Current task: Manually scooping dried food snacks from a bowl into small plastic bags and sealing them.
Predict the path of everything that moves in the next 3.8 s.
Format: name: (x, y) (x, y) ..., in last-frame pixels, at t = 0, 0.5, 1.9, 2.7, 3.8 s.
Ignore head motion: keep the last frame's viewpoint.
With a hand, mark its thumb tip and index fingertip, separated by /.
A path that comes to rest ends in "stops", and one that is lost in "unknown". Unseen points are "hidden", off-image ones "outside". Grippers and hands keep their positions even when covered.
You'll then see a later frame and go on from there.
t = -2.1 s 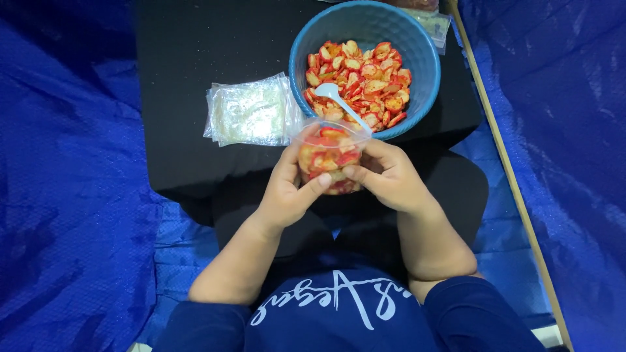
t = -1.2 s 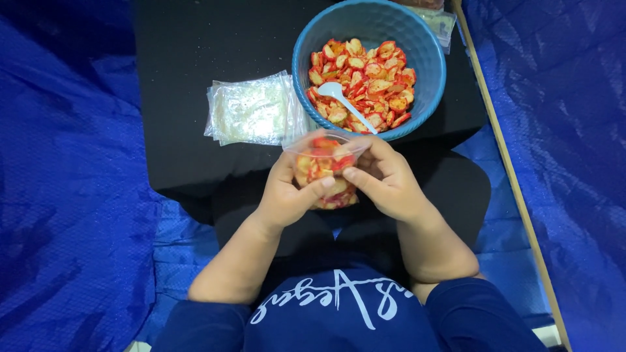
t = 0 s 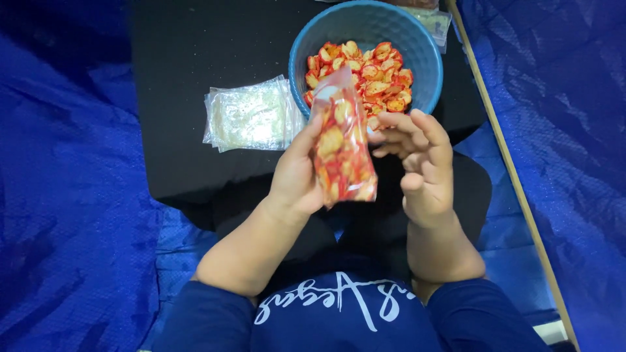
small clear zip bag filled with red snacks: (342, 140) (367, 116) (337, 161) (332, 155) (324, 153)
left hand: (317, 109)/(346, 108) (342, 89)/(371, 91) (345, 191)/(331, 140) (339, 191)/(330, 159) (339, 190)/(324, 147)
right hand: (413, 189)/(416, 108) (417, 190)/(429, 105) (348, 206)/(348, 148) (338, 185)/(341, 158) (336, 173)/(336, 159)

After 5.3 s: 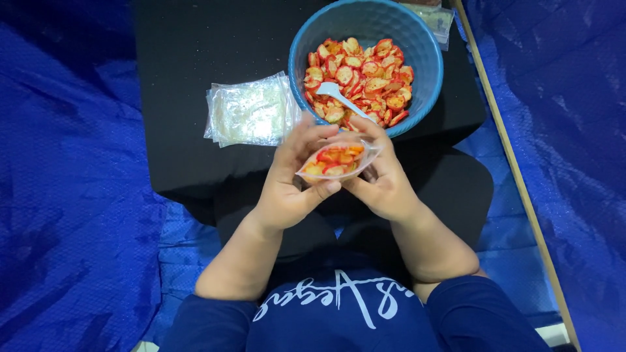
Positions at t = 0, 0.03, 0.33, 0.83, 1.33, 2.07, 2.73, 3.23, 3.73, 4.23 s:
small clear zip bag filled with red snacks: (335, 162) (336, 162) (330, 159) (337, 161) (336, 157) (349, 154) (348, 171) stops
left hand: (342, 182)/(331, 131) (342, 183)/(333, 134) (334, 178)/(313, 122) (337, 179)/(329, 143) (342, 175)/(323, 117) (331, 174)/(327, 125) (343, 185)/(343, 151) (348, 183)/(344, 143) (351, 189)/(348, 147) (354, 192)/(347, 156)
right hand: (338, 178)/(350, 121) (338, 179)/(350, 121) (336, 180)/(339, 135) (346, 174)/(349, 138) (345, 175)/(357, 127) (358, 174)/(370, 130) (369, 185)/(367, 152) (389, 163)/(380, 148) (397, 149)/(387, 144) (381, 150)/(373, 134)

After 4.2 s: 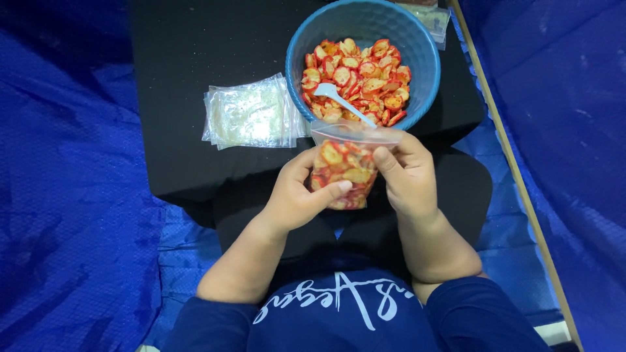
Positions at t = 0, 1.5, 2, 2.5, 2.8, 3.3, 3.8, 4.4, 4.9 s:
small clear zip bag filled with red snacks: (345, 166) (349, 169) (342, 155) (335, 167) (333, 164) (330, 165) (329, 158) (343, 148) (348, 158)
left hand: (350, 192)/(343, 157) (355, 191)/(347, 152) (338, 171)/(335, 139) (335, 188)/(326, 144) (336, 176)/(317, 116) (329, 176)/(318, 139) (309, 161)/(310, 136) (340, 197)/(324, 134) (340, 204)/(330, 146)
right hand: (376, 150)/(368, 134) (371, 160)/(382, 111) (347, 184)/(359, 126) (348, 183)/(359, 133) (342, 185)/(360, 127) (343, 180)/(341, 143) (335, 202)/(339, 137) (346, 182)/(352, 142) (346, 189)/(361, 129)

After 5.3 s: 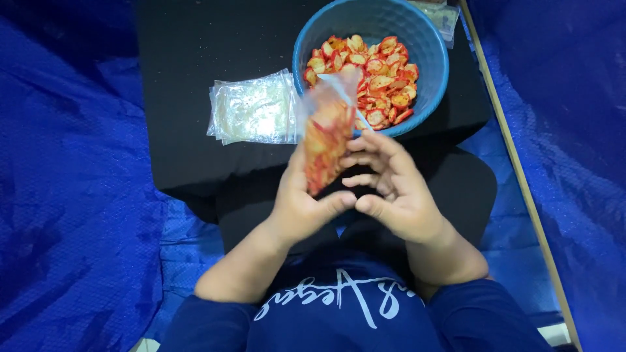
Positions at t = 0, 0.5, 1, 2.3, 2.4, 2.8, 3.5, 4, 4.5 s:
small clear zip bag filled with red snacks: (328, 132) (340, 167) (330, 172) (336, 186) (337, 188) (332, 191) (336, 192) stops
left hand: (361, 201)/(328, 124) (341, 206)/(341, 170) (326, 171)/(326, 158) (335, 170)/(337, 163) (336, 170)/(337, 163) (333, 171)/(334, 165) (335, 174)/(334, 167) stops
right hand: (352, 208)/(366, 129) (362, 169)/(380, 106) (346, 160)/(337, 143) (342, 172)/(344, 161) (341, 177)/(344, 161) (344, 171)/(344, 169) (346, 171)/(347, 171) (340, 175)/(343, 173) (341, 174)/(344, 176)

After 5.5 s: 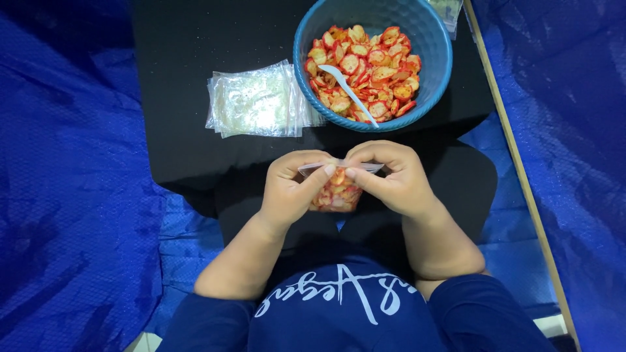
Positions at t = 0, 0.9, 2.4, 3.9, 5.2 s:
small clear zip bag filled with red snacks: (337, 186) (293, 140) (321, 142) (315, 171) (331, 164)
left hand: (333, 170)/(334, 166) (299, 174)/(312, 151) (316, 183)/(306, 121) (292, 166)/(299, 144) (318, 175)/(279, 111)
right hand: (347, 173)/(347, 171) (338, 206)/(346, 173) (329, 180)/(339, 157) (324, 195)/(324, 160) (356, 187)/(364, 118)

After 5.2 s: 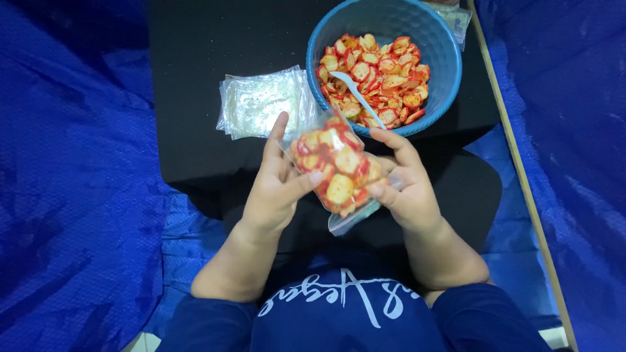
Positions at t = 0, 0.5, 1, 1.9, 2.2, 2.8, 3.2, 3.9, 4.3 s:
small clear zip bag filled with red snacks: (337, 168) (328, 164) (306, 154) (276, 126) (265, 118) (216, 55) (204, 45) (188, 18) (179, 18)
left hand: (324, 178)/(288, 115) (286, 146)/(309, 136) (293, 157)/(300, 133) (281, 154)/(270, 116) (267, 138)/(261, 110) (212, 68)/(181, 40) (224, 76)/(211, 48) (196, 58)/(187, 20) (207, 46)/(193, 14)
right hand: (363, 191)/(372, 124) (349, 203)/(369, 120) (345, 195)/(354, 129) (288, 184)/(281, 143) (278, 178)/(270, 144) (282, 172)/(271, 136) (277, 166)/(269, 145) (279, 168)/(276, 140) (279, 167)/(276, 140)

